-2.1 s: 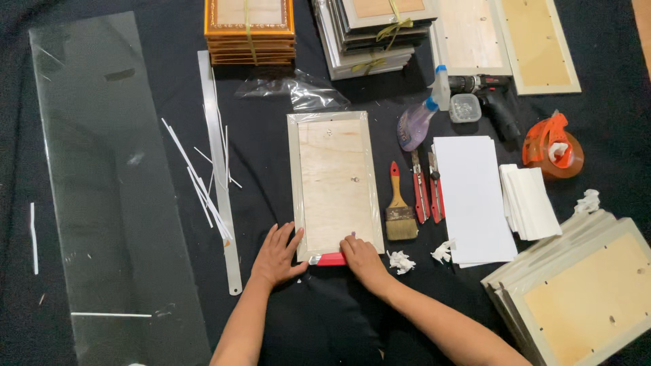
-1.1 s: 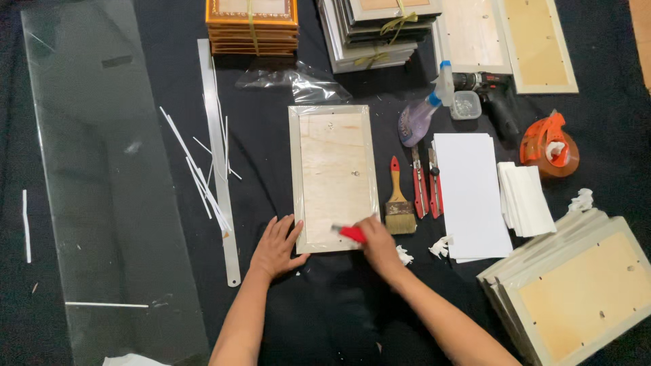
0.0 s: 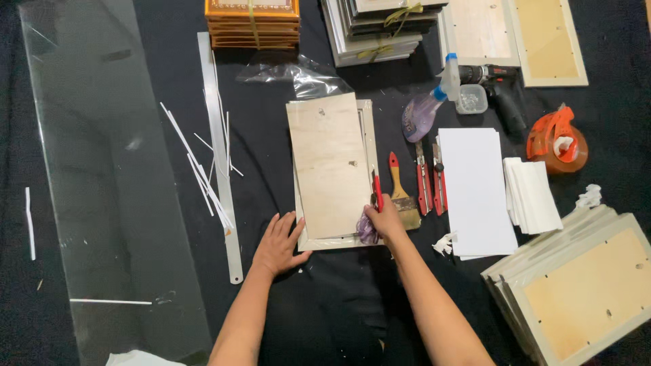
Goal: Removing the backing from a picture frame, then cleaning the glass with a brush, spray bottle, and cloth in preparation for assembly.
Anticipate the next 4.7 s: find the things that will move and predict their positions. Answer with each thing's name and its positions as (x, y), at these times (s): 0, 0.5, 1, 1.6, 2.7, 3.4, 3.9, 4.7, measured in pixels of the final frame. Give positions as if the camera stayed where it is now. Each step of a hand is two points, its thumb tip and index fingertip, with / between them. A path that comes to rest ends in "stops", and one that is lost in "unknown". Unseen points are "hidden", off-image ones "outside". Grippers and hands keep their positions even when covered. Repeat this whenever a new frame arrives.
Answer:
red utility knife with purple cord: (377, 191) (372, 176) (271, 194) (370, 265) (395, 175) (420, 187) stops
plywood backing board: (329, 166) (318, 147) (231, 174) (225, 172) stops
paintbrush with red-tipped handle: (403, 200) (403, 200) (403, 200) (403, 200) (403, 200) (385, 201) (401, 186) (392, 162)
left hand: (312, 251)/(306, 218) (312, 252)/(303, 220) (317, 253)/(298, 240) (311, 251)/(306, 218) (291, 204)/(292, 197) (292, 211)/(288, 191) (291, 212)/(285, 192) (297, 203)/(286, 188)
right hand: (366, 208)/(374, 204) (351, 192)/(356, 192) (267, 212)/(271, 203) (389, 279)/(380, 257) (394, 196)/(405, 183) (382, 196)/(388, 198) (394, 187)/(401, 189) (388, 166)/(397, 170)

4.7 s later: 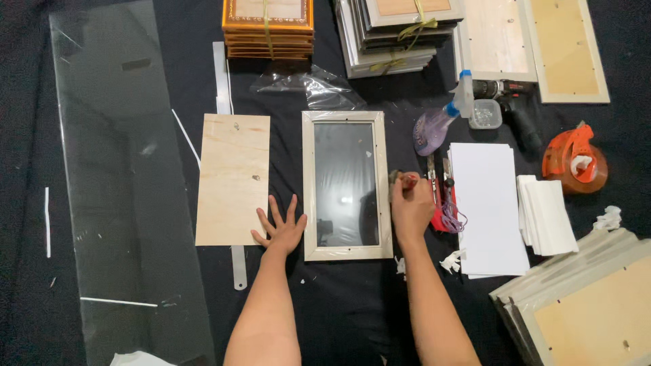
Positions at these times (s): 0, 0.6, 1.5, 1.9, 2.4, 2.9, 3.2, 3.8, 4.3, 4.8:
paintbrush with red-tipped handle: (401, 180) (336, 173) (367, 135) (380, 118) (357, 128) (329, 115) (350, 119) (305, 137) (317, 141) (361, 135)
right hand: (397, 181)/(406, 186) (329, 169)/(339, 167) (372, 128)/(383, 128) (378, 119)/(381, 111) (363, 117)/(375, 117) (336, 104)/(346, 109) (357, 109)/(373, 114) (313, 146)/(310, 137) (318, 150)/(317, 141) (370, 139)/(362, 134)

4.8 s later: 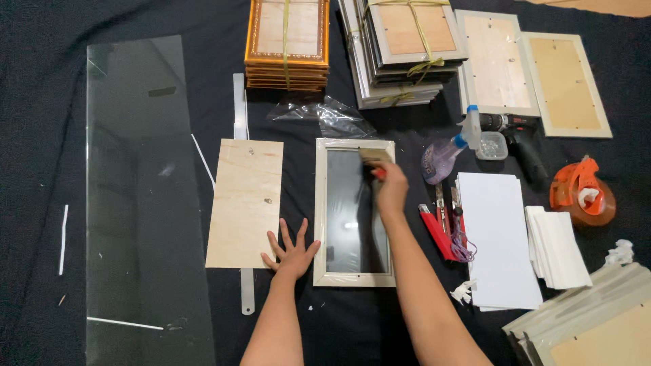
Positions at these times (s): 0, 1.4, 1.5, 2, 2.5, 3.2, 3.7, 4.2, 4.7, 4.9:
paintbrush with red-tipped handle: (375, 163) (363, 184) (353, 182) (363, 236) (348, 270) (354, 265) (378, 233) (419, 190) (371, 169) (389, 169)
right hand: (381, 166)/(374, 161) (365, 177)/(370, 184) (352, 177)/(359, 182) (360, 230)/(370, 234) (347, 265)/(355, 271) (349, 266)/(357, 265) (374, 230)/(382, 232) (411, 189)/(415, 188) (367, 165)/(379, 170) (392, 156)/(399, 157)

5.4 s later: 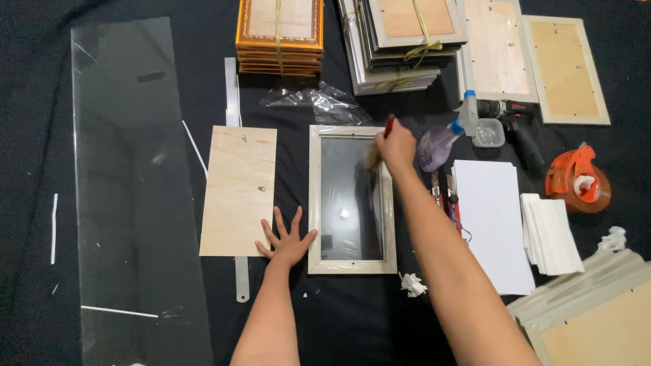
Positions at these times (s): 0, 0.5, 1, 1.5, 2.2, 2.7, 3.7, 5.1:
paintbrush with red-tipped handle: (378, 148) (388, 156) (408, 263) (442, 253) (436, 245) stops
spray bottle with purple liquid: (440, 141) (440, 141) (440, 141) (440, 141) (432, 203) (387, 270) (389, 276) (437, 147)
right hand: (381, 134)/(388, 132) (388, 148)/(397, 149) (402, 256)/(413, 258) (438, 226)/(463, 229) (439, 155)/(438, 158) (367, 214)/(373, 221) (375, 220)/(379, 220) (568, 246)/(565, 245)

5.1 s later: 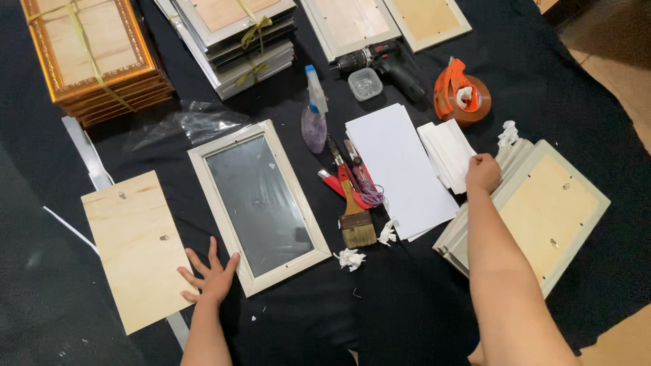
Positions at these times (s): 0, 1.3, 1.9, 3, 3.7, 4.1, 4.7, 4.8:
white tissue: hidden (288, 213) (253, 211) (242, 241) (218, 184) (233, 214) (249, 150) (264, 143)
right hand: (475, 158)/(474, 158) (296, 202)/(289, 185) (260, 223)/(252, 219) (252, 252)/(243, 247) (216, 190)/(223, 192) (238, 221)/(236, 219) (249, 147)/(253, 147) (263, 142)/(267, 145)

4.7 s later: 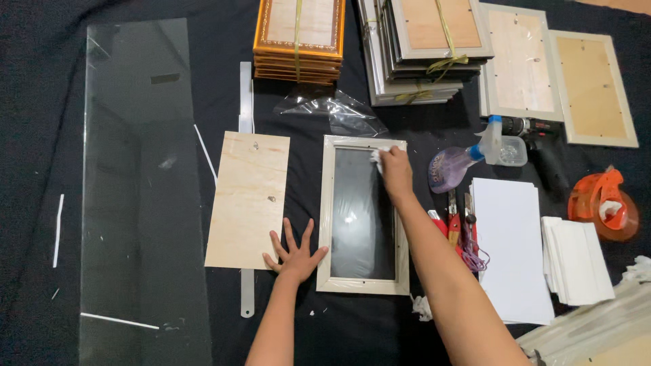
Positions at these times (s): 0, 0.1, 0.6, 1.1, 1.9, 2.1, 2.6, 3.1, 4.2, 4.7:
white tissue: (377, 159) (392, 158) (362, 160) (342, 173) (396, 191) (344, 199) (378, 207) (394, 220) (353, 233) (358, 240)
right hand: (380, 156)/(381, 157) (392, 157)/(393, 161) (361, 163)/(360, 164) (339, 172)/(342, 185) (393, 197)/(392, 200) (339, 194)/(336, 202) (377, 209)/(369, 211) (397, 231)/(392, 220) (349, 248)/(345, 233) (358, 256)/(353, 241)

